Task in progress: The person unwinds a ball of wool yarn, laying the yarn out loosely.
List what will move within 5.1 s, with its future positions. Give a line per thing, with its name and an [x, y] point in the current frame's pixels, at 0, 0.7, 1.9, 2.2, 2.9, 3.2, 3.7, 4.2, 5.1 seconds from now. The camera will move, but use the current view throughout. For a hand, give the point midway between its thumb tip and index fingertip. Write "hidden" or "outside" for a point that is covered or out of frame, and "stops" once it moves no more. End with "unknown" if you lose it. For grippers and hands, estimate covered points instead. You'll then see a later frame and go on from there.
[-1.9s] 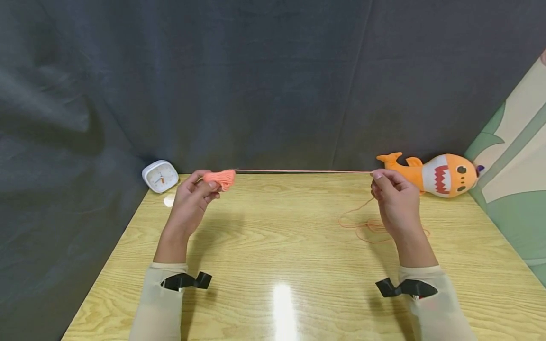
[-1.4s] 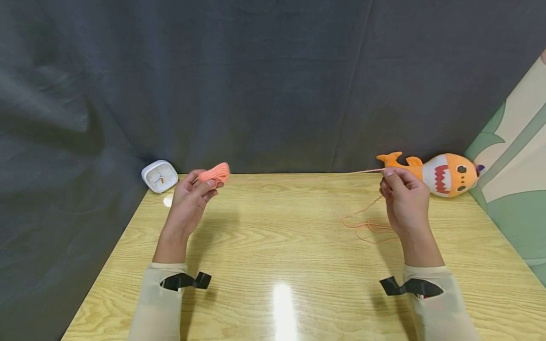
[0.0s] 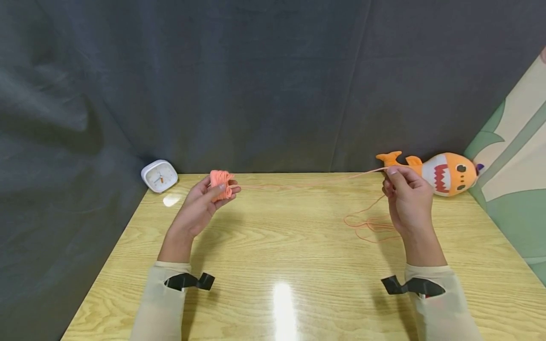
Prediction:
coral ball of wool yarn: [221, 184] [221, 185] [217, 185] [224, 185] [244, 182] [247, 184] [245, 185] stops
left hand: [234, 178] [234, 181] [229, 182] [236, 183] [256, 180] [260, 182] [258, 183] stops
right hand: [393, 168] [400, 167] [471, 182] [449, 192] [330, 193] [280, 205] [279, 211] [312, 195] [348, 187]

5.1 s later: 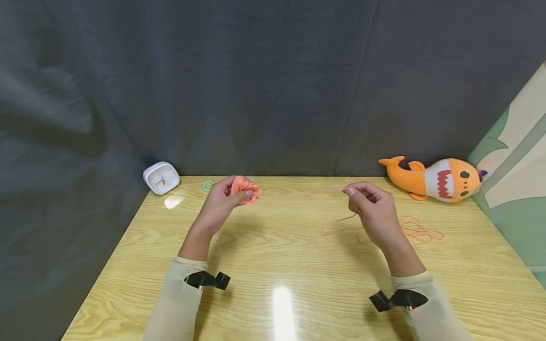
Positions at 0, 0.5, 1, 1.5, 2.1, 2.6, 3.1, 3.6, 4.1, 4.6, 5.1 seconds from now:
coral ball of wool yarn: [245, 189] [245, 189] [242, 187] [239, 186] [233, 186] [230, 184] [230, 184] [233, 186] [237, 186] stops
left hand: [259, 188] [258, 189] [254, 189] [250, 185] [246, 184] [243, 184] [242, 183] [245, 185] [249, 186] stops
right hand: [352, 191] [377, 181] [406, 176] [422, 174] [466, 172] [491, 174] [471, 180] [438, 190] [352, 191] [289, 192] [276, 198]

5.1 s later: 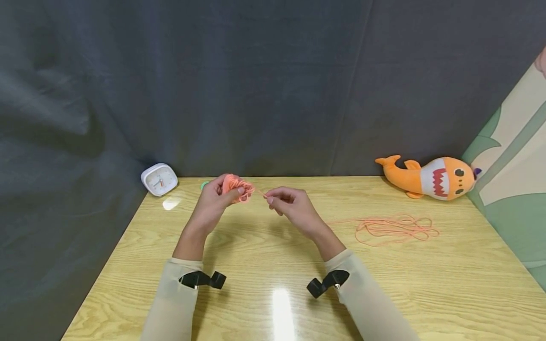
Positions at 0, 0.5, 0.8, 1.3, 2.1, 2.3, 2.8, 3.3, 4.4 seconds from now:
coral ball of wool yarn: [236, 188] [233, 187] [231, 186] [230, 186] [229, 186] [229, 186] [227, 186] [227, 185] [223, 184]
right hand: [273, 198] [291, 190] [302, 191] [331, 190] [368, 182] [376, 179] [405, 173] [430, 174] [487, 178]

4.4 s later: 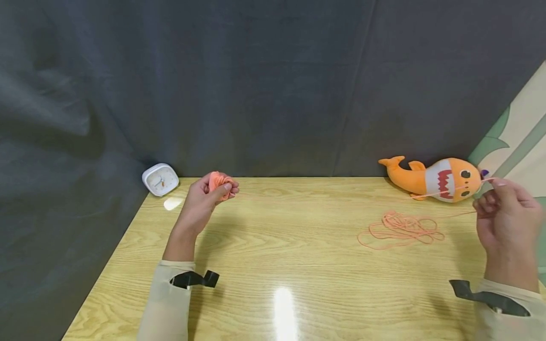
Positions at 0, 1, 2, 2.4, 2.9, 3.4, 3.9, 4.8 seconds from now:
right hand: [494, 181] [424, 184] [302, 191] [274, 202] [266, 209] [278, 206] [304, 197] [330, 190]

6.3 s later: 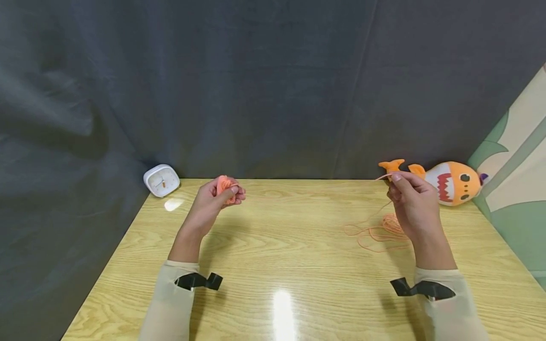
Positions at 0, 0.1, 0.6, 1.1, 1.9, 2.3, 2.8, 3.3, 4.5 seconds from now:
coral ball of wool yarn: [227, 189] [228, 189] [230, 192] [238, 192] [231, 193] [229, 192] [224, 188] [215, 185] [217, 191]
left hand: [245, 187] [246, 188] [243, 187] [247, 187] [245, 187] [240, 185] [233, 181] [220, 179] [230, 187]
right hand: [397, 176] [405, 174] [418, 172] [425, 171] [464, 176] [483, 180] [490, 184] [491, 184] [512, 187]

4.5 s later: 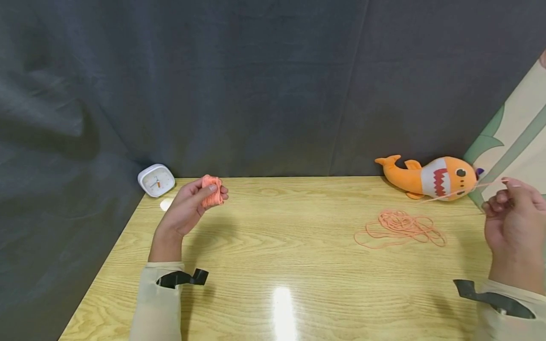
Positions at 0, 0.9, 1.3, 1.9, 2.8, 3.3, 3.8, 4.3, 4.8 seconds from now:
coral ball of wool yarn: [212, 190] [218, 191] [220, 191] [222, 191] [225, 192] stops
left hand: [225, 186] [231, 187] [234, 187] [236, 187] stops
right hand: [508, 181] [456, 175] [371, 179] [289, 196] [263, 214] [286, 204] [311, 192] [337, 188] [367, 184]

